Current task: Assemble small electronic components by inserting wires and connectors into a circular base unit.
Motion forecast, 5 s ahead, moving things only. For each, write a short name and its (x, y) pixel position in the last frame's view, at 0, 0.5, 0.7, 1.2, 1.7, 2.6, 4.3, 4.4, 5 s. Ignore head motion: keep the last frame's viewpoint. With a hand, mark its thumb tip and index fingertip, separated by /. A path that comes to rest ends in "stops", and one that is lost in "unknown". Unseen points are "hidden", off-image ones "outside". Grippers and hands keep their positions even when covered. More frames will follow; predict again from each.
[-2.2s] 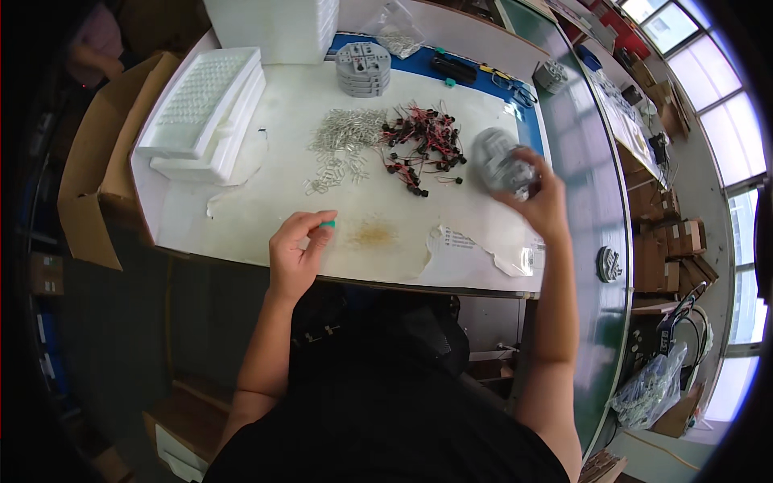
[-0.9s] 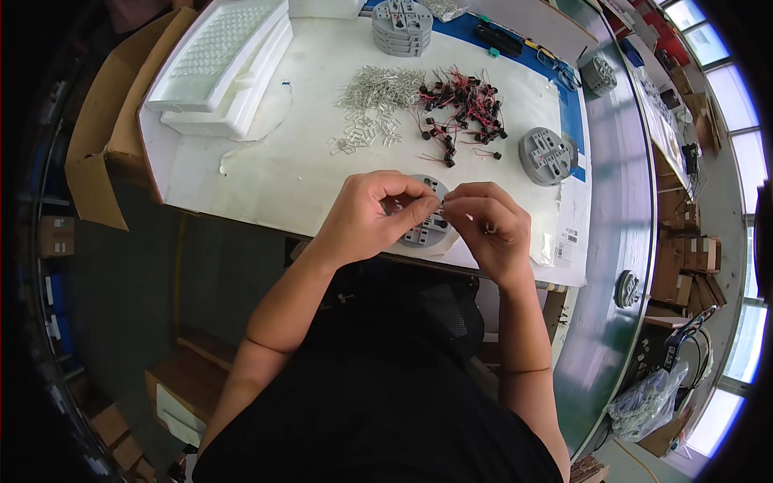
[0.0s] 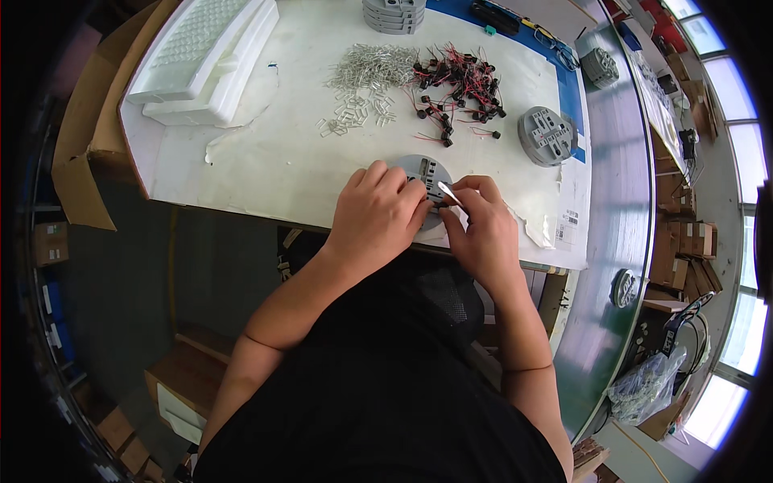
round grey base unit: (419, 192) (420, 191) (422, 192) (416, 193) (421, 196) (421, 196) (419, 210) stops
flat-blade screwdriver: (457, 200) (479, 189) (509, 196) (427, 94) (407, 98) (455, 130) (440, 170) (441, 169) (504, 174)
small green block: hidden (408, 146) (410, 145) (396, 153) (372, 190) (391, 168) (406, 185) (406, 184) (427, 182)
left hand: (423, 207)/(412, 198) (429, 196)/(422, 152) (432, 199)/(425, 154) (418, 191)/(408, 164) (392, 192)/(376, 188) (393, 179)/(393, 159) (409, 195)/(408, 172) (410, 195)/(407, 172) (432, 197)/(435, 178)
right hand: (445, 212)/(451, 202) (461, 180)/(464, 194) (507, 174)/(481, 199) (413, 104)/(419, 110) (400, 119)/(411, 115) (441, 147)/(451, 154) (433, 180)/(444, 180) (433, 179)/(444, 178) (485, 175)/(474, 185)

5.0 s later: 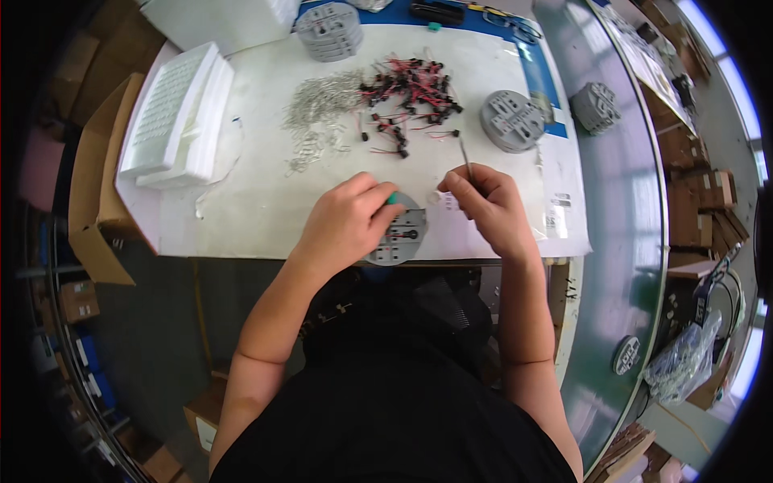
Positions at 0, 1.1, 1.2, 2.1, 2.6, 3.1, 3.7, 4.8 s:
round grey base unit: (391, 228) (378, 216) (374, 215) (366, 207) (362, 206) (358, 206) (353, 208) (629, 166)
stack of grey base units: (595, 107) (580, 88) (553, 75) (535, 73) stops
flat-blade screwdriver: (469, 173) hidden hidden (405, 208) (396, 208) (394, 207) (380, 203) hidden
left hand: (399, 212)/(398, 193) (399, 253)/(365, 169) (394, 245)/(349, 168) (404, 248)/(358, 178) (405, 249)/(358, 178) (405, 249)/(357, 177) (406, 244)/(357, 178) (353, 206)/(361, 190)
right hand: (446, 179)/(441, 191) (565, 109)/(596, 83) (546, 101)/(574, 66) (404, 209)/(432, 216) (396, 211)/(424, 218) (392, 209)/(418, 210) (389, 217)/(405, 208) (636, 172)/(648, 188)

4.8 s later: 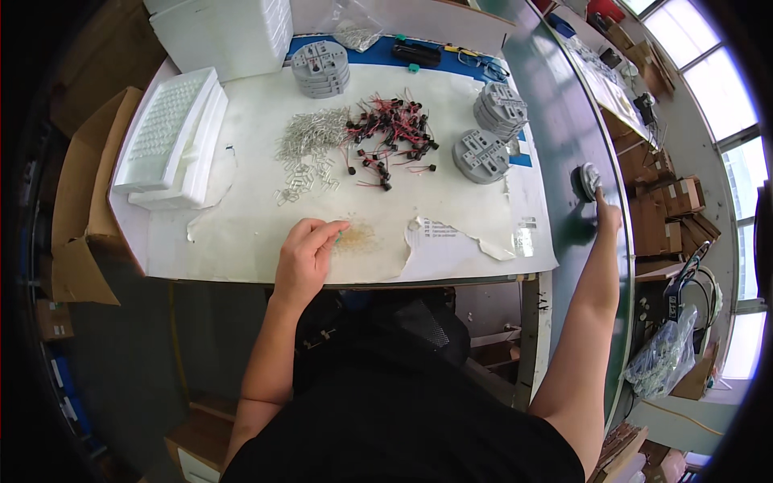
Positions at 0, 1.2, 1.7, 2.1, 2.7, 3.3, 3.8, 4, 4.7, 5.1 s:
round grey base unit: (586, 182) (542, 322) stops
round grey base unit: (483, 153) (357, 239) stops
flat-blade screwdriver: hidden (397, 207) (426, 192) (401, 242) (419, 236) (417, 233) (384, 232) (421, 233) (342, 170) (366, 157)
small green block: hidden hidden (338, 216) (342, 232) (347, 252) (356, 259) (354, 240) (354, 237) (334, 247) (324, 235)
black component with red wires: hidden hidden (397, 201) (378, 256) (376, 250) (379, 242) (380, 241) (374, 243) stops
left hand: (335, 237)/(342, 223) (369, 256)/(343, 204) (367, 251)/(340, 198) (369, 263)/(360, 227) (363, 255)/(356, 252) (365, 255)/(356, 251) (367, 243)/(358, 235) (368, 242)/(359, 234) (344, 252)/(339, 239) (333, 244)/(321, 226)
right hand: (594, 187)/(607, 200) (402, 209)/(403, 195) (405, 203)/(406, 197) (382, 257)/(377, 262) (383, 252)/(381, 237) (392, 246)/(394, 236) (391, 235)/(399, 235) (403, 200)/(407, 228) (344, 184)/(339, 178) (353, 182)/(357, 179)

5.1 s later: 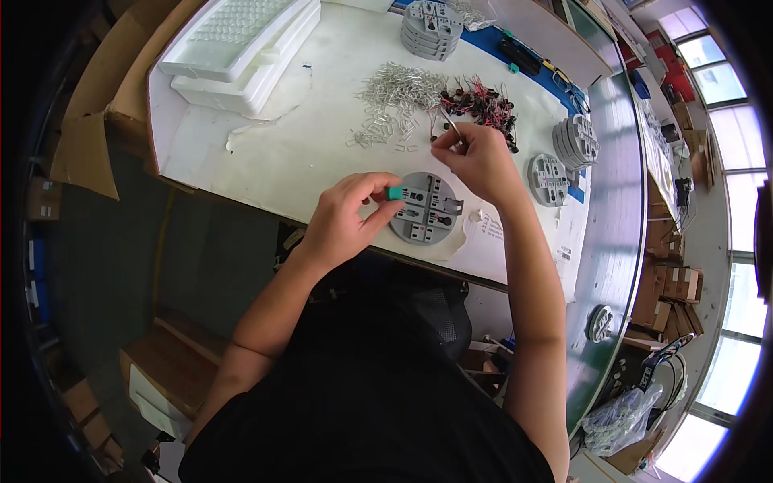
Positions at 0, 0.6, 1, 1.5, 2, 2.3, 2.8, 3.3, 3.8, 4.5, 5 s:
flat-blade screwdriver: (459, 135) (486, 161) (479, 165) (461, 165) (461, 169) (462, 176) (461, 179) (462, 177) (462, 178) (497, 201) (514, 209)
small green block: (394, 193) (406, 195) (406, 192) (407, 192) (409, 190) (411, 180) (419, 181) (419, 181) (420, 181) (435, 187) hidden
left hand: (398, 206)/(395, 183) (409, 209)/(406, 188) (406, 207)/(409, 181) (404, 204)/(414, 178) (408, 203)/(415, 178) (411, 193)/(416, 170) (414, 190)/(425, 170) (416, 189)/(425, 170) (418, 189)/(426, 170) (435, 194)/(443, 177) (427, 247)/(441, 189)
right hand: (437, 153)/(441, 151) (446, 169)/(455, 171) (444, 180)/(449, 173) (436, 174)/(444, 167) (433, 180)/(440, 179) (436, 188)/(440, 186) (434, 185)/(435, 181) (436, 186)/(436, 183) (431, 187)/(435, 181) (486, 175)/(474, 175) (527, 180)/(499, 174)

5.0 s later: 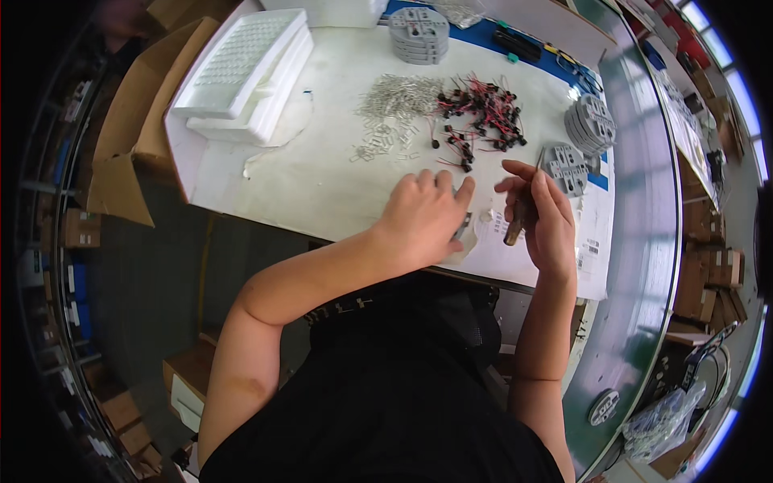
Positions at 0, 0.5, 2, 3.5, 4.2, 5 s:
round grey base unit: (440, 217) (427, 193) (430, 206) (430, 203) (655, 253) (650, 273)
round grey base unit: (564, 169) (564, 169) (564, 169) (564, 169) (564, 169) (446, 215)
flat-blade screwdriver: (524, 203) (473, 208) (447, 219) (471, 219) (466, 230) (461, 241)
left hand: (442, 251)/(450, 191) (429, 243)/(419, 185) (424, 250)/(431, 170) (417, 239)/(424, 172) (404, 212)/(410, 196) (410, 210)/(406, 183)
right hand: (533, 171)/(505, 169) (473, 203)/(468, 212) (446, 219)/(463, 231) (454, 227)/(469, 221) (671, 261)/(676, 269) (458, 243)/(477, 197)

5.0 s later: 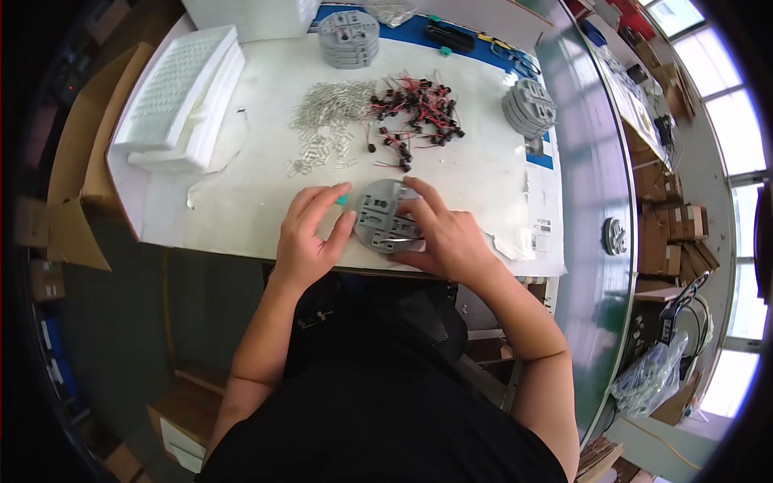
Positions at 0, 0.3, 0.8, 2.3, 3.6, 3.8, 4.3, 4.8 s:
round grey base unit: (389, 216) (375, 212) (379, 220) (364, 220) (383, 220) stops
flat-blade screwdriver: (408, 240) (428, 164) (438, 160) (454, 232) (463, 213) (440, 220) (382, 139) (399, 135)
small green block: (342, 199) hidden hidden (363, 235) (376, 195) (374, 196) (350, 205) hidden
black component with red wires: hidden hidden (419, 159) (403, 226) (405, 229) (398, 231) (392, 229) (392, 229)
left hand: (352, 217)/(345, 191) (376, 246)/(362, 183) (379, 256)/(368, 189) (384, 235)/(379, 231) (389, 224)/(381, 186) (388, 226)/(379, 187) (360, 220)/(352, 194) (379, 246)/(369, 189)
right hand: (406, 242)/(418, 194) (409, 172)/(416, 158) (422, 167)/(423, 154) (403, 236)/(410, 222) (448, 185)/(429, 219) (433, 198)/(415, 228) (366, 147)/(364, 142) (377, 162)/(381, 155)

